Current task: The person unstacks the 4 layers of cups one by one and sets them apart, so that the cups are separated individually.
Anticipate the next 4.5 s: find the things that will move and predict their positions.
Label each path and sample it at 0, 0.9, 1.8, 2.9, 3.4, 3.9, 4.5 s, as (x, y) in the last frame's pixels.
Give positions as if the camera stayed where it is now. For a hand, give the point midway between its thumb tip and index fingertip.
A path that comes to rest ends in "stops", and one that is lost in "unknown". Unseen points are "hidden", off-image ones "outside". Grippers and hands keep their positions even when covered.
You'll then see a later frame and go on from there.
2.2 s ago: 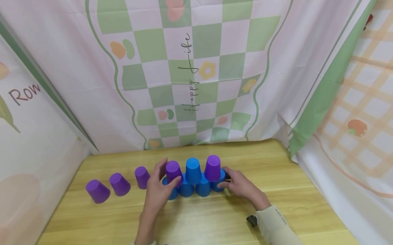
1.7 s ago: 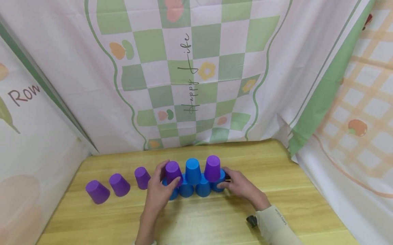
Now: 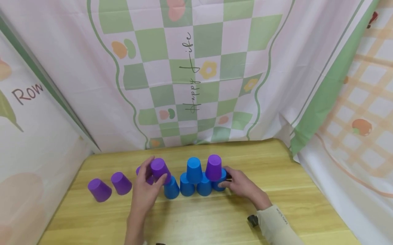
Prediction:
purple plastic cup: (161, 170) (144, 172) (133, 176) (121, 190) (116, 196) (113, 198) (113, 199)
left hand: (168, 166) (151, 168) (143, 171) (130, 185) (124, 190) (122, 192) (122, 194)

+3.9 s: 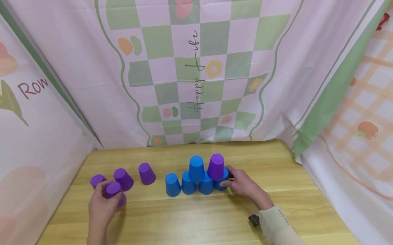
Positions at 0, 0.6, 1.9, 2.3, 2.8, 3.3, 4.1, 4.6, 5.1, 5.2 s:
left hand: (124, 189) (124, 190) (120, 193) (120, 191) (119, 188) (116, 182) (138, 173) (160, 170) (176, 167) (182, 166)

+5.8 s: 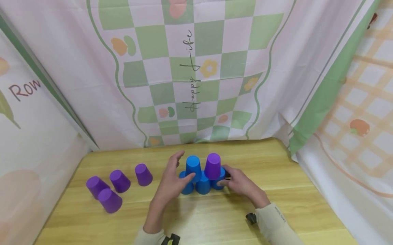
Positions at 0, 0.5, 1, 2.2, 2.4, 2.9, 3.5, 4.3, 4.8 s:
blue plastic cup: (193, 168) (193, 168) (193, 168) (193, 168) (193, 167) (193, 167) (190, 166) (176, 165) (165, 166)

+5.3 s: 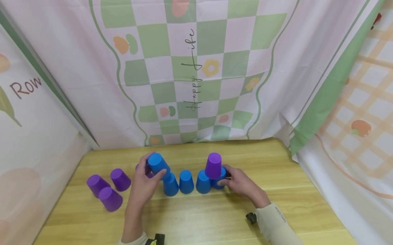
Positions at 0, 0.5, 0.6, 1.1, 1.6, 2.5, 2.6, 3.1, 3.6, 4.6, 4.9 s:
blue plastic cup: (158, 165) (152, 167) (151, 168) (146, 169) (141, 171) (134, 176) (133, 176) (132, 178) (133, 181) (137, 186) (137, 187)
left hand: (168, 161) (161, 161) (160, 162) (155, 163) (151, 165) (143, 170) (143, 170) (142, 171) (143, 174) (146, 181) (146, 181)

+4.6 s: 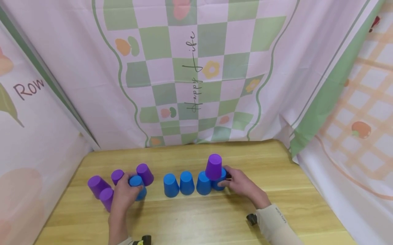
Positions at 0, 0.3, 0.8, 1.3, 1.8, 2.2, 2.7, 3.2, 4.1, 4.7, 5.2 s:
left hand: (146, 182) (147, 182) (146, 182) (146, 181) (145, 178) (142, 175) (137, 169) (172, 160) (226, 156) (226, 160) (226, 161)

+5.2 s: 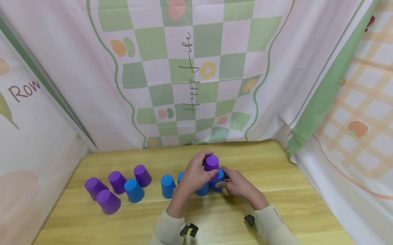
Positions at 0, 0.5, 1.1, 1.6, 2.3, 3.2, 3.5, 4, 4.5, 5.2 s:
purple plastic cup: (211, 167) (209, 166) (192, 165) (182, 167) (159, 172) (134, 186) (128, 191) (126, 201) (125, 206) (126, 208)
left hand: (224, 161) (221, 160) (203, 160) (193, 162) (168, 167) (143, 178) (138, 185) (135, 194) (133, 200) (134, 202)

